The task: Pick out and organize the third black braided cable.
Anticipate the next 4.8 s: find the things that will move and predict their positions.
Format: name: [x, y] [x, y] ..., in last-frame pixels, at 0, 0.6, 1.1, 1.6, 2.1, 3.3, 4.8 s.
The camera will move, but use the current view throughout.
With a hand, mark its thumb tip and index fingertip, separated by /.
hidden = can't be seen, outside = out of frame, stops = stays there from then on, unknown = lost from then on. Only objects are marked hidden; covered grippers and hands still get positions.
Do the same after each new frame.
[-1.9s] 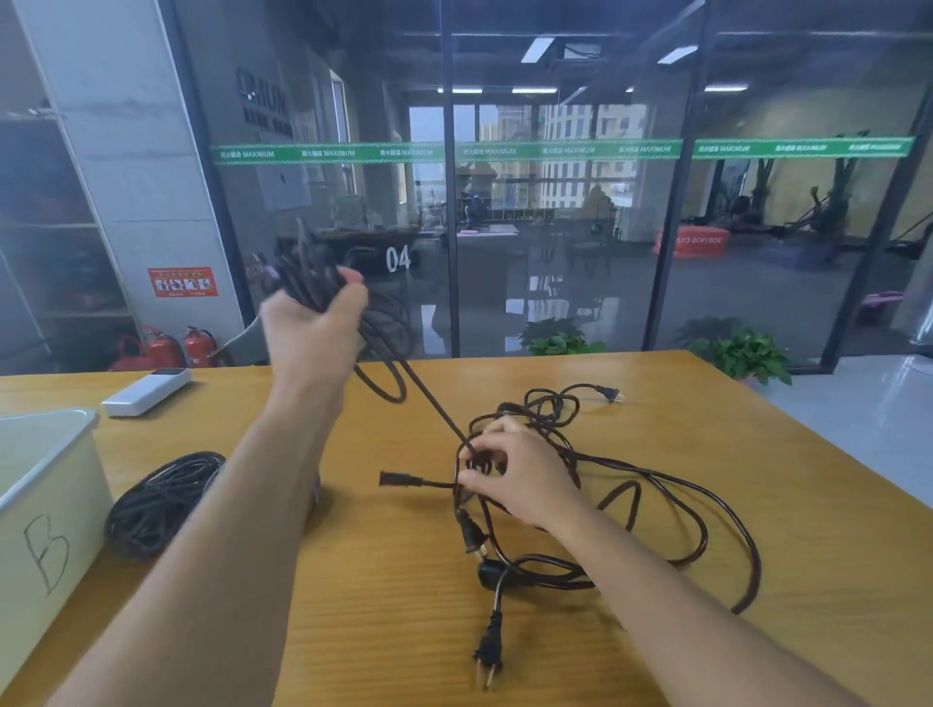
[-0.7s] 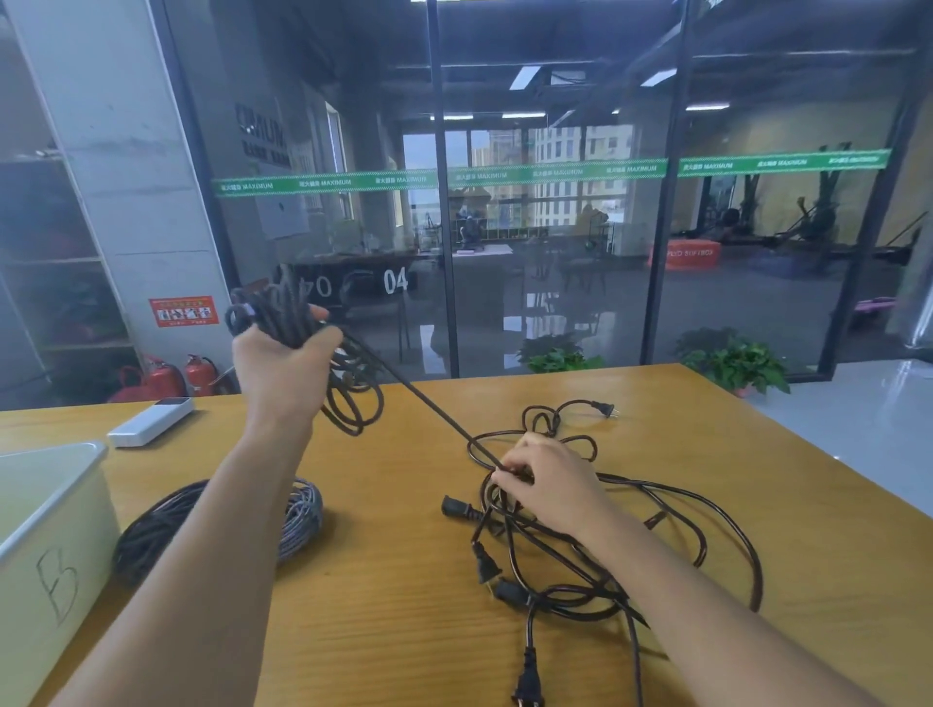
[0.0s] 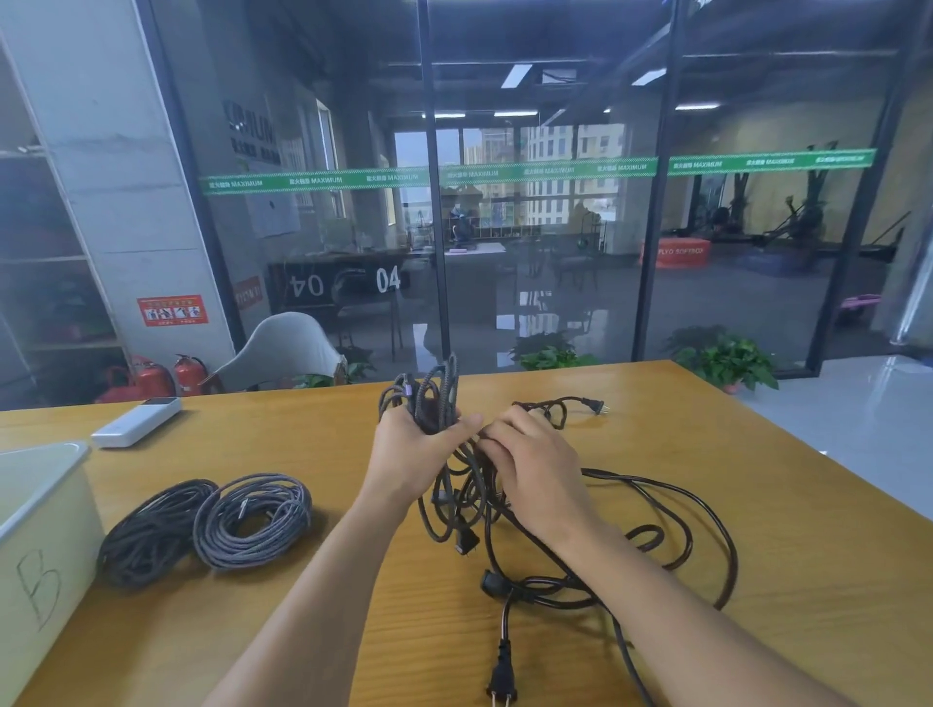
black braided cable: [434, 430] [364, 374] [444, 439] [425, 399] [345, 388] [390, 455] [344, 469]
tangled black power cords: [583, 536] [587, 544] [582, 543] [592, 543] [578, 504] stops
left hand: [478, 415]/[460, 430] [388, 371]/[387, 373] [485, 443]/[472, 448] [447, 380]/[443, 383] [369, 366]/[363, 368] [406, 439]/[401, 453] [355, 445]/[360, 469]
right hand: [484, 437]/[482, 444] [493, 476]/[496, 479] [500, 465]/[485, 463] [500, 485]/[505, 488] [468, 426]/[453, 409] [437, 492]/[412, 468] [423, 433]/[425, 416]

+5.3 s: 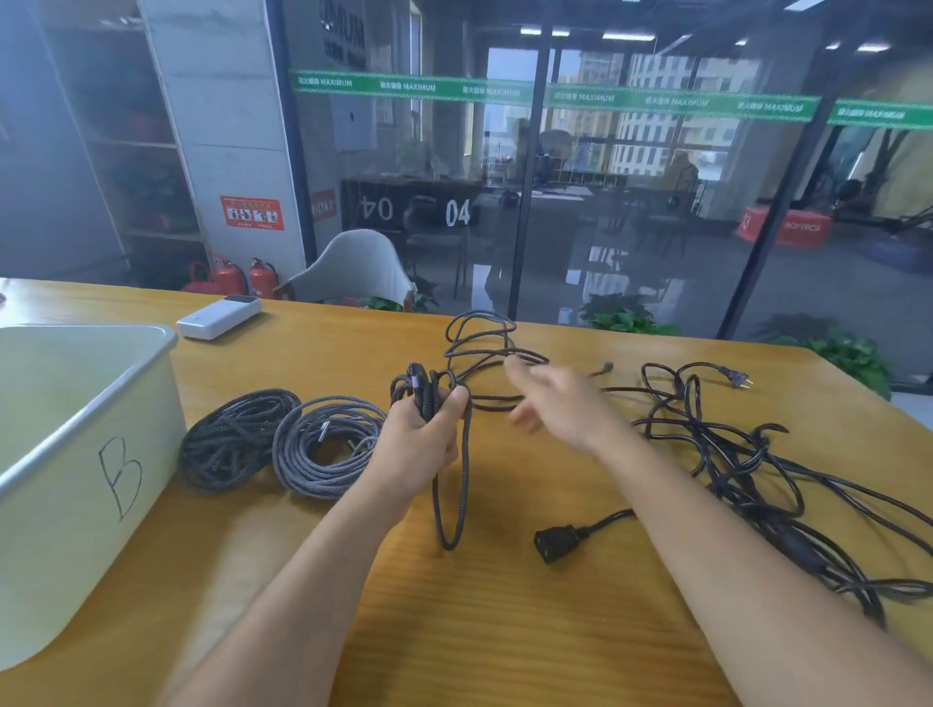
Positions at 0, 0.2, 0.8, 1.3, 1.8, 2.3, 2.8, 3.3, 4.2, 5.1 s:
black braided cable: [432, 405] [438, 408] [439, 415] [498, 447] [510, 436] [446, 429] [460, 421] [507, 454] [448, 431] [481, 434]
left hand: [459, 387]/[462, 423] [459, 384]/[458, 422] [442, 365]/[431, 413] [514, 420]/[474, 453] [538, 447]/[510, 481] [481, 403]/[463, 429] [472, 376]/[474, 411] [526, 431]/[499, 473] [462, 377]/[464, 425] [485, 381]/[477, 429]
right hand: [507, 358]/[506, 385] [475, 449]/[479, 453] [505, 531]/[515, 553] [568, 432]/[593, 442] [554, 416]/[522, 408] [533, 450]/[544, 479] [484, 521]/[491, 550] [570, 450]/[619, 475] [510, 469]/[492, 480] [524, 486]/[529, 495]

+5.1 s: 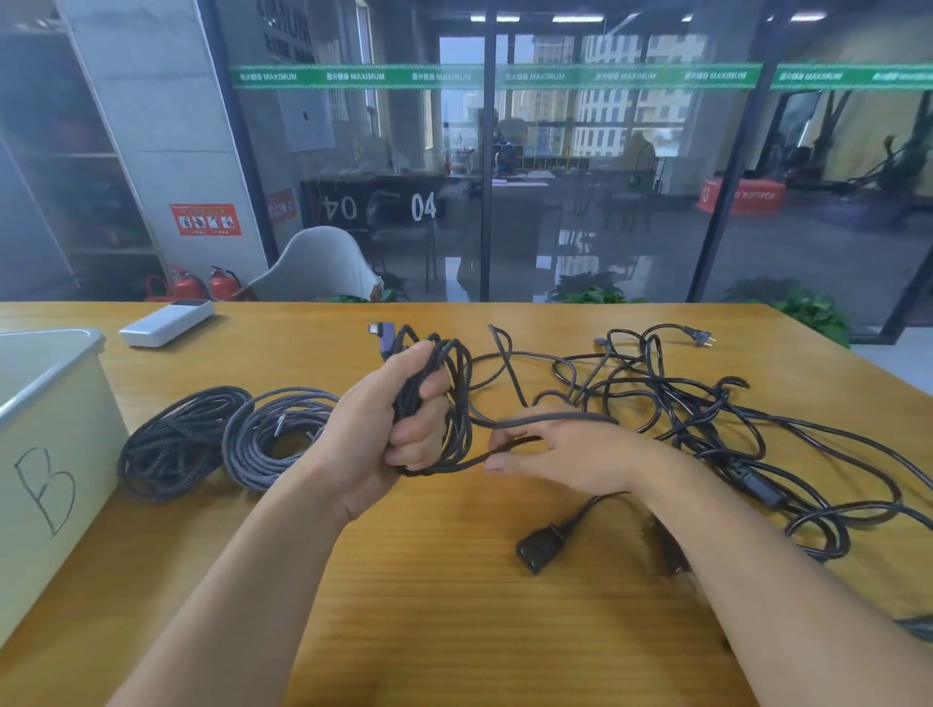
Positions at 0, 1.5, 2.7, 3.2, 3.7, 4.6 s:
black braided cable: [433, 405] [398, 403] [393, 401] [388, 396] [390, 393] [470, 421]
left hand: [429, 348]/[424, 398] [404, 352]/[404, 399] [398, 344]/[399, 391] [385, 340]/[389, 387] [375, 329]/[380, 377] [501, 438]/[466, 471]
right hand: [484, 455]/[491, 465] [535, 449]/[524, 457] [534, 359]/[531, 338] [534, 402]/[552, 396] [505, 378]/[510, 404] [506, 396]/[560, 394]

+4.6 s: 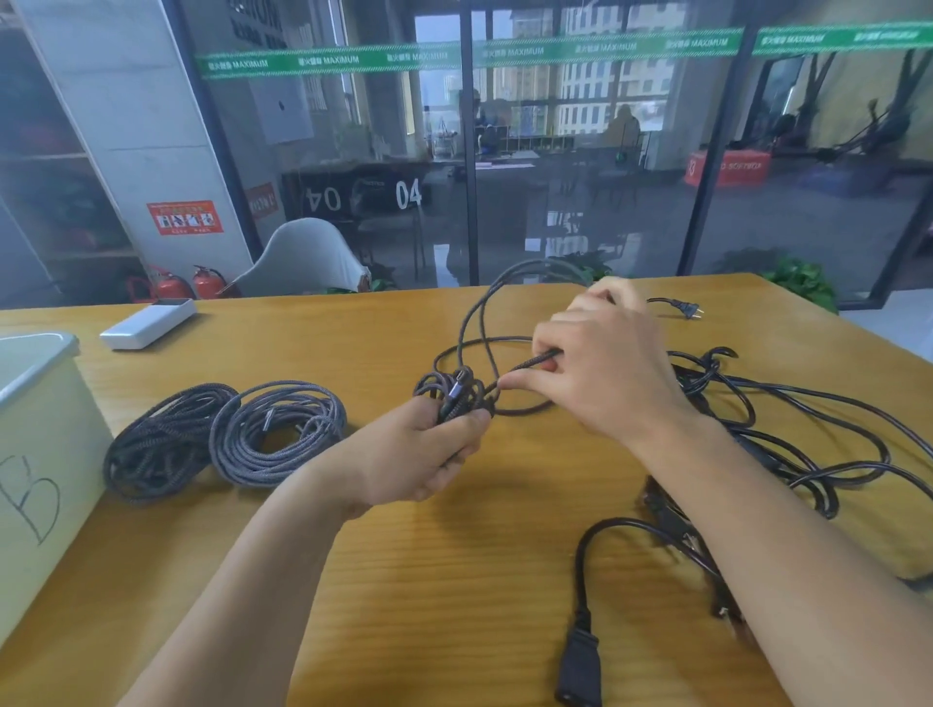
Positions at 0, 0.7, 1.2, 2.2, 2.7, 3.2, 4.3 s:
black braided cable: [456, 404] [414, 390] [381, 380] [457, 447] [450, 429] [424, 398] [397, 372]
left hand: [488, 419]/[454, 454] [453, 389]/[434, 424] [429, 345]/[425, 390] [489, 468]/[458, 496] [493, 452]/[474, 479] [452, 347]/[457, 414] [381, 316]/[424, 343]
right hand: [491, 377]/[547, 372] [463, 368]/[465, 394] [440, 422]/[442, 450] [540, 421]/[576, 438] [512, 364]/[520, 405] [486, 382]/[458, 410] [462, 439]/[447, 383]

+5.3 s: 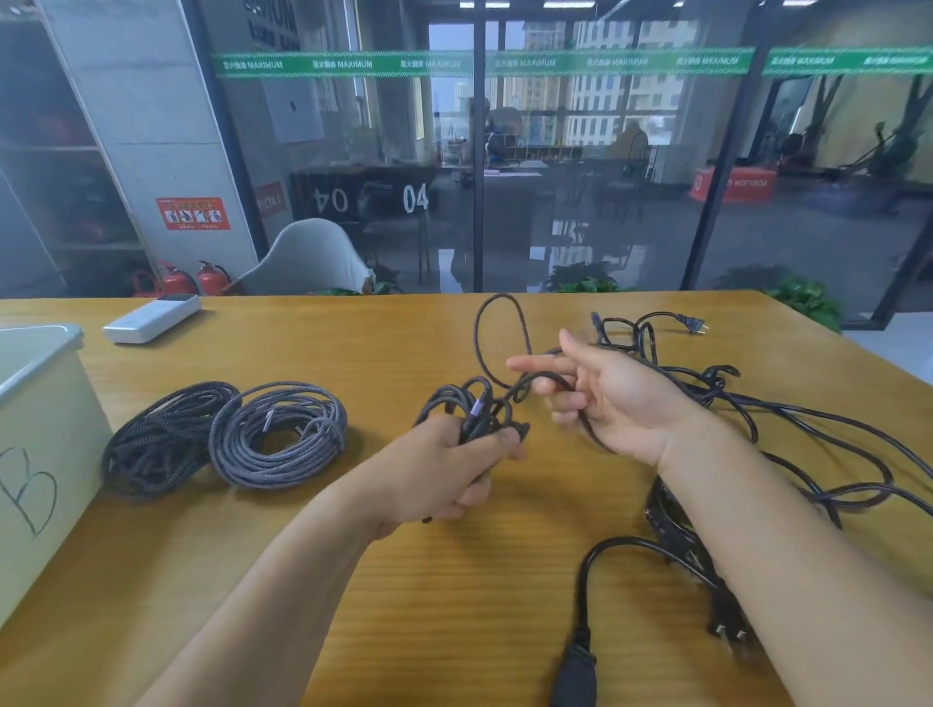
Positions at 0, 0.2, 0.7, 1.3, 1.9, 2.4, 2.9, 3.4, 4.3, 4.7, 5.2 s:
black braided cable: [469, 423] [424, 399] [365, 381] [374, 388] [445, 408] [483, 434] [429, 403] [378, 388] [452, 437] [452, 413] [392, 388]
left hand: [514, 433]/[520, 467] [476, 399]/[452, 449] [408, 338]/[406, 390] [420, 341]/[431, 388] [413, 328]/[498, 374] [526, 464]/[529, 497] [499, 433]/[444, 461] [415, 391]/[417, 395] [470, 408]/[519, 440] [497, 440]/[454, 464] [420, 365]/[439, 391]
right hand: [557, 333]/[510, 371] [514, 368]/[480, 369] [509, 390]/[507, 417] [425, 455]/[424, 495] [493, 464]/[504, 478] [537, 378]/[552, 410] [489, 392]/[460, 410] [493, 469]/[459, 493] [525, 398]/[545, 421] [509, 364]/[494, 366] [460, 423]/[436, 466]

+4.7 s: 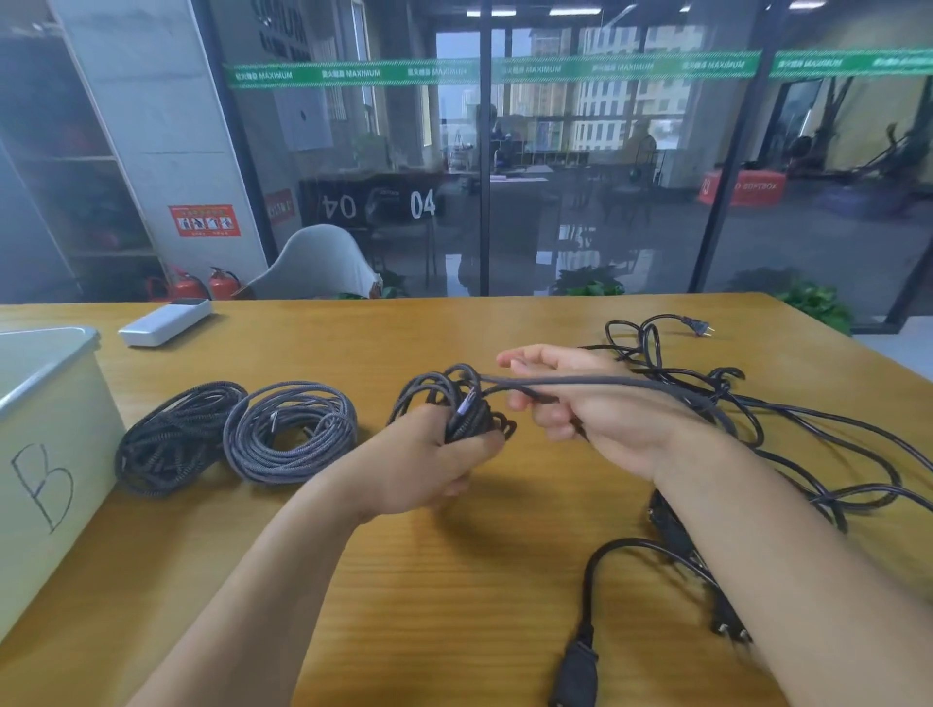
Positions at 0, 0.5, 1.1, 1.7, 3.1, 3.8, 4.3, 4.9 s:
black braided cable: [456, 413] [397, 388] [431, 397] [430, 406] [502, 437] [512, 439] [500, 431] [464, 409]
left hand: [500, 439]/[458, 462] [424, 366]/[443, 391] [419, 334]/[476, 365] [450, 369]/[471, 409] [549, 417]/[487, 456] [477, 359]/[508, 394] [505, 370]/[505, 392] [443, 326]/[452, 363]
right hand: [512, 364]/[497, 367] [463, 421]/[440, 463] [482, 467]/[499, 495] [522, 344]/[530, 360] [556, 302]/[534, 363] [565, 312]/[532, 361] [565, 317]/[537, 364] [531, 388]/[527, 386]

